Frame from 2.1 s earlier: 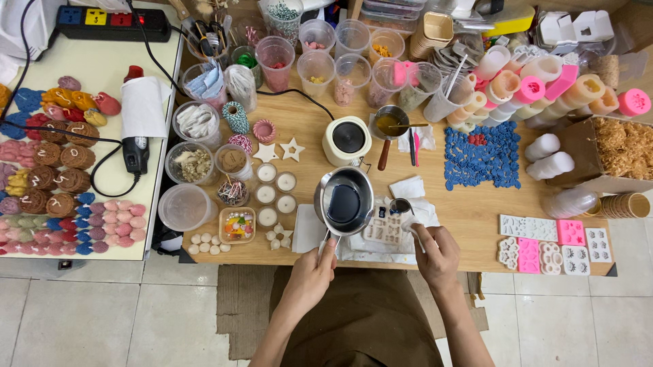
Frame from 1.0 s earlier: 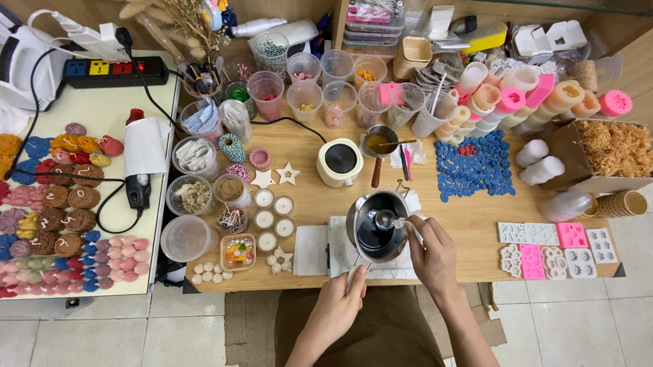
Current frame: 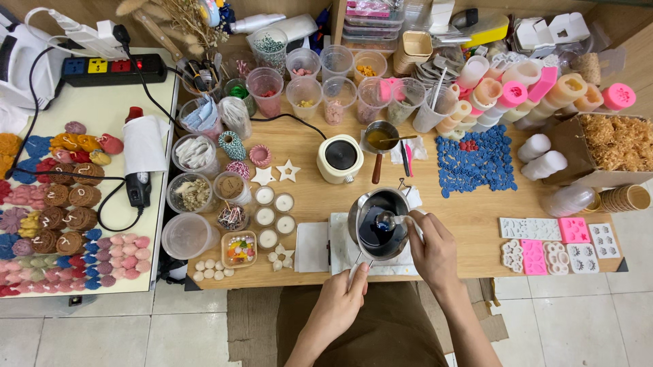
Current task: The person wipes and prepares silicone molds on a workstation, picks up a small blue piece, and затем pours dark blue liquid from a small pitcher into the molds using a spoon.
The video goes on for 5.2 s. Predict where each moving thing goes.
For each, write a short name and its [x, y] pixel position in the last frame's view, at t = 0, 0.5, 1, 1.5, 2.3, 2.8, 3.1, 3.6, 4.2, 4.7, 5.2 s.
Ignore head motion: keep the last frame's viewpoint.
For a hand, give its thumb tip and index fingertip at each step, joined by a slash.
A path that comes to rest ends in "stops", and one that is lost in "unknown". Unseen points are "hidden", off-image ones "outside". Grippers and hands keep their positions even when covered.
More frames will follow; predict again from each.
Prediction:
small steel pouring pot with handle: [380, 224] [371, 223] [343, 215] [344, 217] [343, 217] [344, 217] [344, 217] [345, 217] [345, 216] [347, 216] [370, 220]
metal spoon with tissue-wrapped handle: [399, 220] [407, 221] [412, 216] [410, 218] [408, 219] [408, 221] [408, 221] [407, 223] [407, 223] [420, 216] [392, 215]
left hand: [365, 264]/[359, 297] [358, 264]/[353, 294] [332, 257]/[331, 287] [333, 257]/[332, 289] [334, 256]/[333, 289] [334, 257]/[332, 289] [335, 257]/[332, 288] [335, 257]/[333, 288] [335, 255]/[333, 288] [337, 256]/[334, 288] [357, 260]/[351, 293]
right hand: [407, 222]/[410, 214] [428, 217]/[429, 212] [428, 216]/[429, 212] [417, 221]/[419, 215] [415, 222]/[417, 217] [413, 224]/[417, 218] [413, 226]/[415, 219] [411, 230]/[413, 222] [411, 236]/[412, 228] [443, 223]/[445, 217] [400, 217]/[402, 212]

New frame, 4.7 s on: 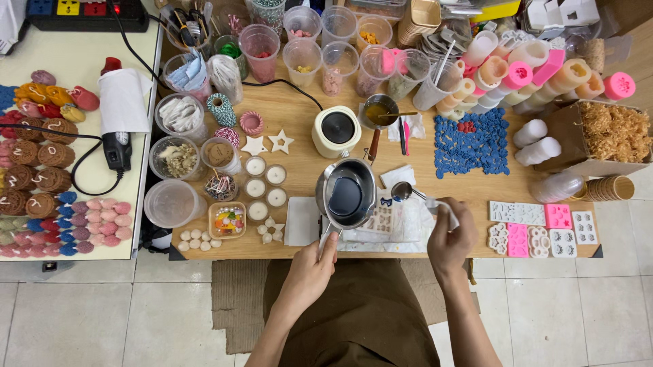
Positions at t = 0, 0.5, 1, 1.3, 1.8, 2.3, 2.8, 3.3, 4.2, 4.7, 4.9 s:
small steel pouring pot with handle: [347, 194] [371, 199] [359, 195] [338, 189] [336, 190] [334, 191] [337, 191] [337, 189] [340, 189] stops
metal spoon with tissue-wrapped handle: [421, 198] [395, 195] [416, 194] [410, 200] [400, 203] [399, 207] [399, 209] [398, 210] [399, 211] [401, 211] [405, 209]
left hand: [335, 234]/[329, 266] [356, 240]/[347, 272] [346, 236]/[339, 267] [326, 230]/[322, 261] [325, 231]/[322, 262] [325, 231]/[321, 263] [326, 231]/[322, 264] [326, 230]/[322, 262] [329, 230]/[324, 262] stops
right hand: [445, 206]/[447, 199] [403, 198]/[406, 192] [438, 197]/[437, 192] [425, 206]/[427, 200] [410, 217]/[409, 208] [403, 221]/[404, 216] [403, 226]/[401, 220] [405, 228]/[400, 223] [406, 231]/[400, 225] [408, 232]/[401, 226] [410, 227]/[408, 223]

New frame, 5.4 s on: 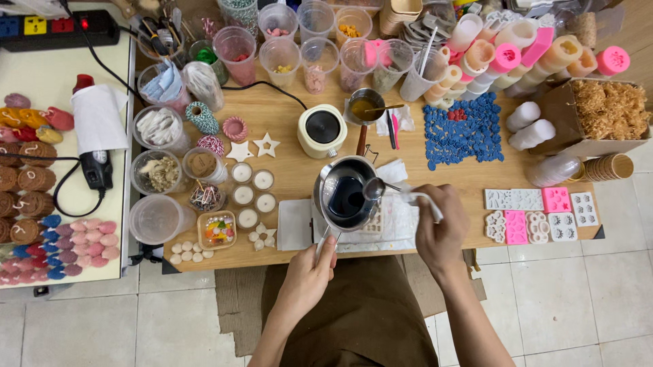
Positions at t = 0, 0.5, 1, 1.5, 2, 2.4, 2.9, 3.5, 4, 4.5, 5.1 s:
small steel pouring pot with handle: [347, 194] [363, 201] [366, 201] [360, 200] [327, 185] [320, 185] [321, 185] [323, 185] [323, 187] [344, 184] [354, 191]
metal spoon with tissue-wrapped handle: [400, 191] [387, 193] [385, 195] [393, 195] [408, 191] [399, 196] [395, 199] [399, 197] [402, 196] [404, 179] [370, 186]
left hand: [331, 237]/[328, 270] [348, 245]/[340, 278] [350, 246]/[343, 278] [344, 242]/[338, 275] [320, 233]/[317, 262] [313, 233]/[315, 261] [314, 232]/[315, 261] [316, 233]/[317, 260] [316, 232]/[318, 260] [333, 232]/[332, 260] [339, 239]/[338, 267]
right hand: [423, 195]/[423, 189] [390, 197]/[394, 187] [392, 202]/[395, 189] [410, 191]/[411, 185] [428, 189]/[430, 185] [414, 201]/[416, 194] [407, 207]/[408, 199] [414, 206]/[416, 198] [421, 203]/[423, 197] [435, 179]/[433, 174] [381, 192]/[378, 178]

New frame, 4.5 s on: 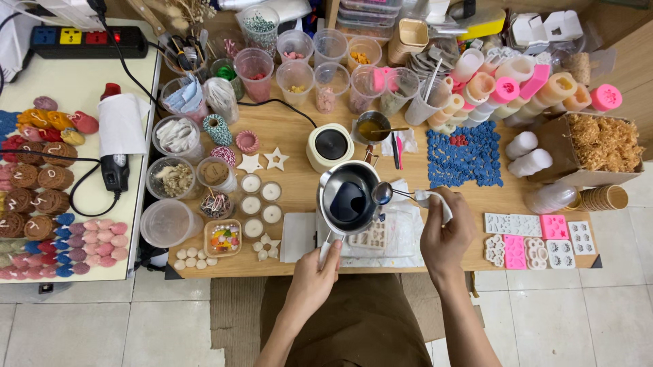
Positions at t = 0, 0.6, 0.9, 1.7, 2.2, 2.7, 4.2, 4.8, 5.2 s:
metal spoon with tissue-wrapped handle: [408, 195] [376, 199] [362, 209] [356, 212] [353, 211] [351, 204] [374, 218] [387, 212] [380, 216]
left hand: [338, 243]/[335, 271] [343, 249]/[341, 277] [337, 248]/[337, 275] [337, 250]/[339, 279] [335, 248]/[338, 276] [335, 248]/[339, 279] [342, 247]/[350, 276] [345, 249]/[354, 277] [350, 250]/[361, 277]
right hand: [437, 196]/[435, 191] [386, 205]/[384, 192] [383, 217]/[367, 198] [375, 213]/[358, 199] [371, 214]/[357, 202] [367, 205]/[356, 194] [397, 219]/[401, 214] [416, 216]/[418, 210] [403, 219]/[403, 213]

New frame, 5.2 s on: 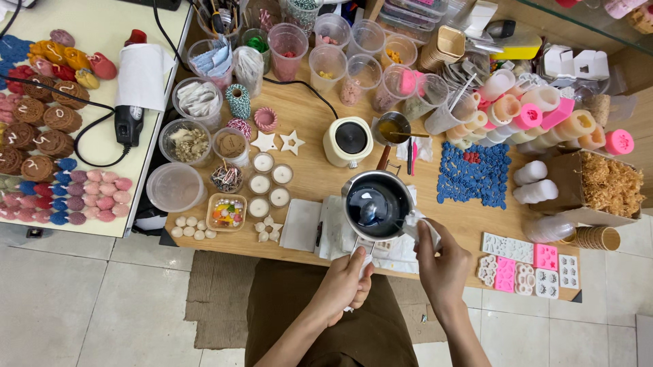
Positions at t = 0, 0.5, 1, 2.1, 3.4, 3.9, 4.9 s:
small steel pouring pot with handle: [377, 205] [378, 205] [380, 204] [403, 218] [402, 224] stops
metal spoon with tissue-wrapped handle: [398, 219] [398, 228] [401, 223] [440, 221] [435, 227] [430, 226] [430, 239]
left hand: [361, 248]/[368, 277] [364, 250]/[368, 279] [366, 251]/[370, 280] [379, 258]/[379, 289] [370, 261]/[367, 292] stops
right hand: [421, 227]/[422, 220] [420, 231]/[424, 223] [427, 227]/[431, 221] [455, 231]/[461, 221] [456, 235]/[452, 224] [457, 238]/[452, 228] [453, 254]/[450, 242]

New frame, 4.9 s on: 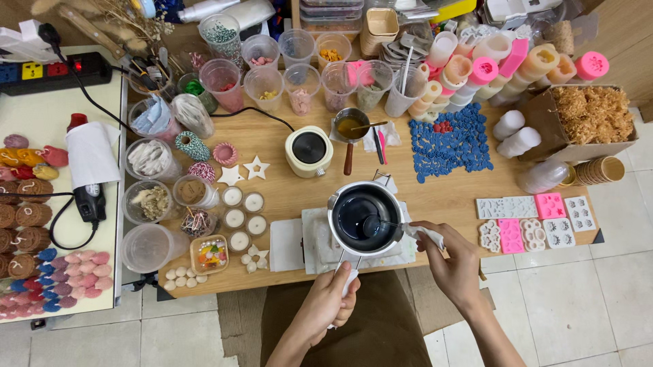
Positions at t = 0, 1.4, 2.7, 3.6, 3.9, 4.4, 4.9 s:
small steel pouring pot with handle: [365, 218] [370, 219] [324, 212] [314, 214] [307, 213] [290, 213] [286, 215]
metal spoon with tissue-wrapped handle: [397, 225] [390, 212] [353, 198] [341, 206] [335, 209] [344, 208] [343, 205]
left hand: [345, 261]/[351, 293] [349, 264]/[351, 296] [305, 257]/[308, 288] [289, 257]/[303, 288] [283, 257]/[297, 289] [270, 256]/[286, 286] [267, 258]/[284, 288]
right hand: [423, 234]/[416, 223] [399, 218]/[396, 207] [364, 192]/[364, 184] [350, 201]/[349, 192] [343, 202]/[342, 194] [356, 201]/[353, 194] [351, 204]/[351, 196]

